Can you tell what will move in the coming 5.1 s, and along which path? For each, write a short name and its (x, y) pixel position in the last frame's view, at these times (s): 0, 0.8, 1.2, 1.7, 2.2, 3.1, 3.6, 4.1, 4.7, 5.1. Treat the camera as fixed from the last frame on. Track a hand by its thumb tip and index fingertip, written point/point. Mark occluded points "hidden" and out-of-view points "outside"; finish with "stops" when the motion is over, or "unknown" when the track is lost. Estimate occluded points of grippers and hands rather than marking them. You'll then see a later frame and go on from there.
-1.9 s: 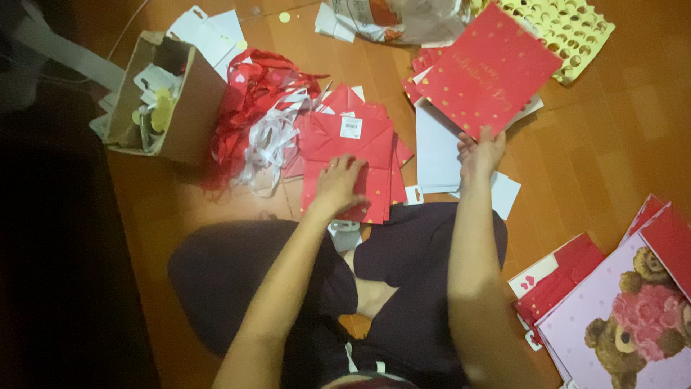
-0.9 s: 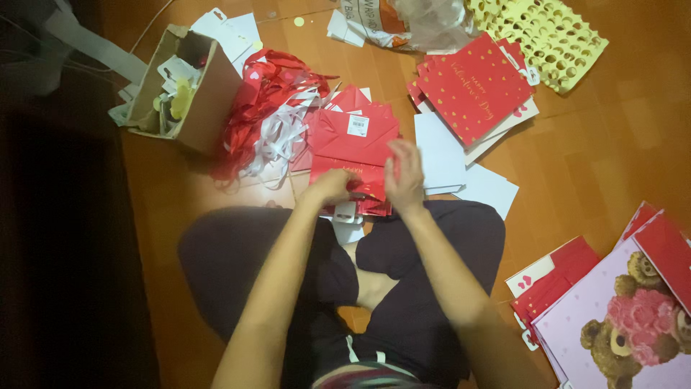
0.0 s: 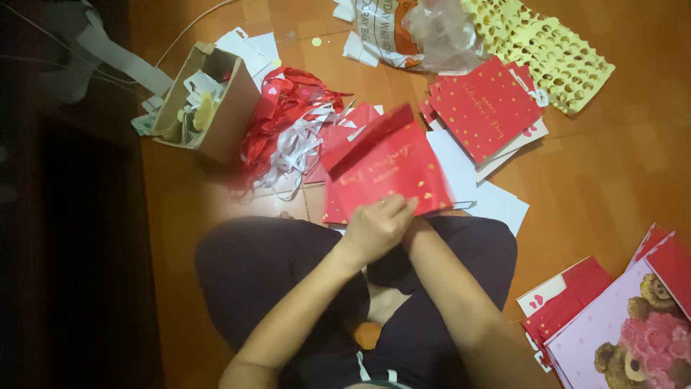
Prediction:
red Valentine's gift bag: (387, 173) (325, 142) (372, 172) (373, 161) (371, 162) (372, 155) (371, 156) (347, 156) (372, 169) (383, 176)
stack of white cards: (453, 168) (453, 168) (449, 163) (444, 164) (451, 164) (472, 147) stops
white cardboard insert: hidden hidden hidden hidden hidden (477, 132) (496, 124) (370, 149) (350, 174) hidden
left hand: (406, 220)/(413, 203) (322, 154)/(319, 144) (352, 161)/(363, 148) (341, 174)/(343, 166) (336, 167)/(332, 143) (338, 165)/(338, 140) (333, 170)/(339, 154) (331, 182)/(328, 140) (311, 195)/(308, 148) (309, 219)/(311, 162)
right hand: (375, 202)/(375, 195) (452, 166)/(449, 160) (435, 178)/(482, 160) (450, 176)/(466, 153) (473, 160)/(481, 154) (449, 152)/(508, 132) (464, 145)/(522, 127) (360, 183)/(384, 125) (380, 185)/(374, 152) (370, 185)/(363, 159)

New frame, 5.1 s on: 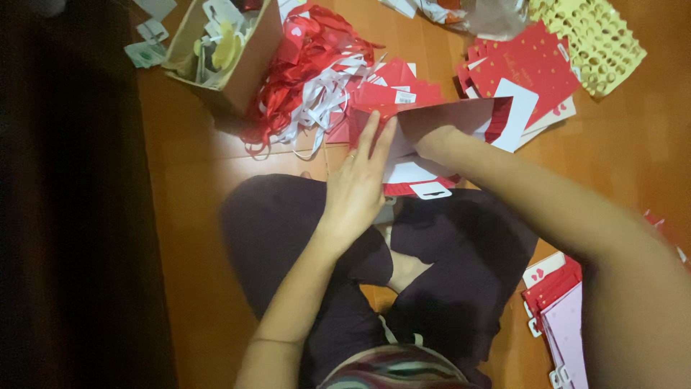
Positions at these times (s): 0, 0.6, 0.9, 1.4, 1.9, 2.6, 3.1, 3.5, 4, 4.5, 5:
red Valentine's gift bag: (432, 143) (444, 136) (439, 138) (450, 145) (467, 139) (507, 115) (454, 112) (458, 111) (454, 102) (456, 79) (470, 93)
left hand: (369, 184)/(389, 120) (387, 175)/(411, 109) (386, 166)/(405, 100) (409, 176)/(428, 110) (410, 168)/(424, 116) (445, 147)/(437, 73) (406, 130)/(412, 87) (418, 128)/(416, 97) (408, 126)/(407, 100) (399, 101)/(401, 91) (400, 112)/(409, 97)
right hand: (411, 151)/(405, 123) (381, 152)/(380, 136) (378, 149)/(377, 135) (367, 156)/(365, 143) (410, 155)/(406, 142) (485, 182)/(539, 107) (457, 145)/(469, 112) (457, 140)/(466, 111) (464, 129)/(454, 104) (515, 106)/(525, 68) (490, 120)/(497, 86)

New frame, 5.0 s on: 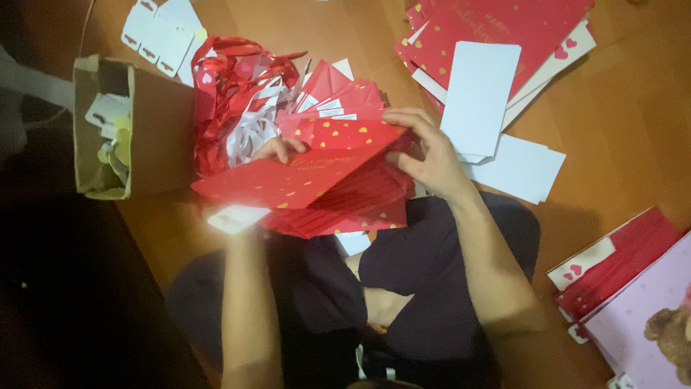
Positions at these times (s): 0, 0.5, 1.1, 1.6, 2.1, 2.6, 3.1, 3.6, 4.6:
red Valentine's gift bag: (313, 175) (318, 153) (317, 120) (311, 117) (480, 69) (476, 79) stops
red Valentine's gift bag: (352, 210) (352, 210) (352, 210) (352, 210) (352, 210) (352, 210) (331, 154) (367, 159) (356, 212)
stack of white cards: (479, 99) (479, 99) (479, 99) (479, 99) (479, 99) (479, 99) (479, 99) (479, 99) (464, 131)
left hand: (278, 187)/(290, 159) (282, 157)/(287, 145) (298, 159)/(269, 140) (285, 141)/(269, 138) (335, 176)/(329, 150) (345, 215)/(353, 181) (344, 197)/(335, 197) (345, 257)/(347, 238) (289, 218)/(302, 203)
right hand: (394, 159)/(385, 119) (393, 156)/(380, 117) (367, 148)/(380, 148) (362, 140)/(384, 105) (502, 87)/(550, 60) (491, 87)/(516, 64) (374, 162)/(368, 167) (363, 171)/(368, 162) (495, 147)/(491, 145)

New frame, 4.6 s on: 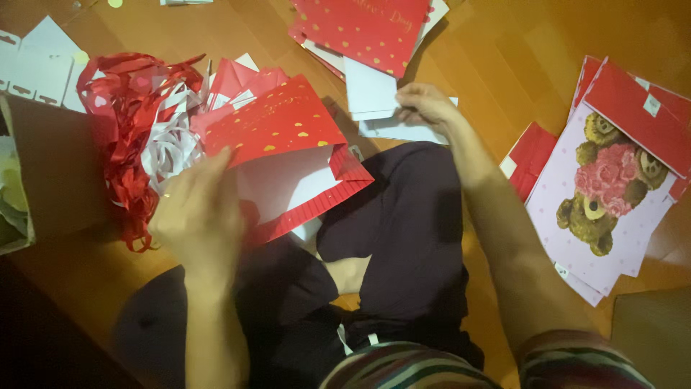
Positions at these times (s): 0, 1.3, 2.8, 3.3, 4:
red Valentine's gift bag: (286, 157) (252, 161) (268, 152) (241, 158) (243, 137)
stack of white cards: (370, 90) (388, 120) hidden hidden hidden
left hand: (221, 176)/(228, 152) (220, 183)/(214, 163) (201, 230)/(151, 161) (190, 197)/(146, 155) (221, 191)/(131, 119)
right hand: (399, 95)/(396, 97) (440, 135)/(455, 67) (275, 157)/(268, 145) (257, 182)/(254, 166) (299, 140)/(301, 52)

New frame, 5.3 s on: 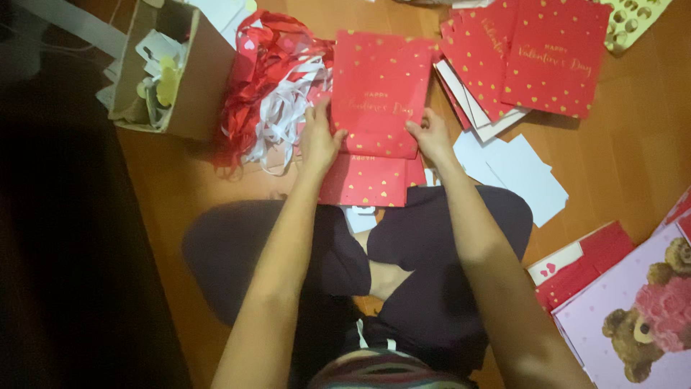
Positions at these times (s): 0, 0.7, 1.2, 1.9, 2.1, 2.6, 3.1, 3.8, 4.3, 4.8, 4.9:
red Valentine's gift bag: (380, 95) (416, 64) (516, 53) (511, 59) stops
red Valentine's gift bag: (363, 180) (363, 180) (363, 180) (365, 148) (357, 136) (345, 153) hidden (488, 196) (435, 205) (236, 265) hidden
white cardboard insert: hidden hidden hidden hidden hidden hidden hidden (526, 170) (597, 153) (463, 190) (395, 159)
left hand: (350, 129)/(329, 86) (369, 108)/(364, 97) (367, 193)/(381, 153) (374, 169)/(370, 165) (381, 146)/(379, 142) (411, 201)/(420, 182) (367, 147)/(372, 146) (355, 141)/(364, 134) (349, 147)/(338, 112) (325, 160)/(332, 106) (323, 162)/(331, 105)
right hand: (402, 115)/(407, 106) (450, 89)/(471, 70) (520, 91)/(574, 81) (428, 114)/(426, 110) (377, 164)/(380, 159) (373, 144)/(372, 136) (525, 156)/(538, 141) (519, 200)/(542, 170) (556, 192)/(613, 165) (398, 188)/(425, 149) (373, 181)/(387, 133)

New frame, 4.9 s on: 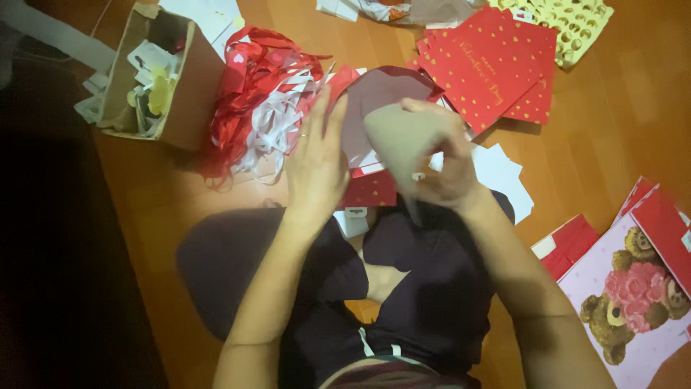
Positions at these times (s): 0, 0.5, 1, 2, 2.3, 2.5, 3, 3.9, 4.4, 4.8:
red Valentine's gift bag: (380, 110) (394, 122) (394, 129) (395, 123) (397, 127) (387, 127) (394, 136) (393, 125) (396, 119) (384, 102)
white cardboard insert: (405, 143) (367, 139) hidden hidden hidden hidden hidden (381, 125) hidden hidden
left hand: (330, 156)/(341, 99) (341, 161)/(352, 96) (329, 156)/(342, 93) (337, 159)/(343, 91) (337, 163)/(351, 95) (338, 165)/(354, 103) (339, 164)/(351, 98) (360, 185)/(323, 78) (355, 146)/(351, 99) (359, 135)/(349, 108)
right hand: (383, 166)/(402, 115) (391, 148)/(386, 128) (356, 123)/(361, 112) (369, 121)/(371, 119) (365, 123)/(367, 118) (361, 124)/(363, 119) (369, 144)/(370, 141) (449, 134)/(502, 78) (415, 130)/(445, 83) (408, 134)/(415, 101)

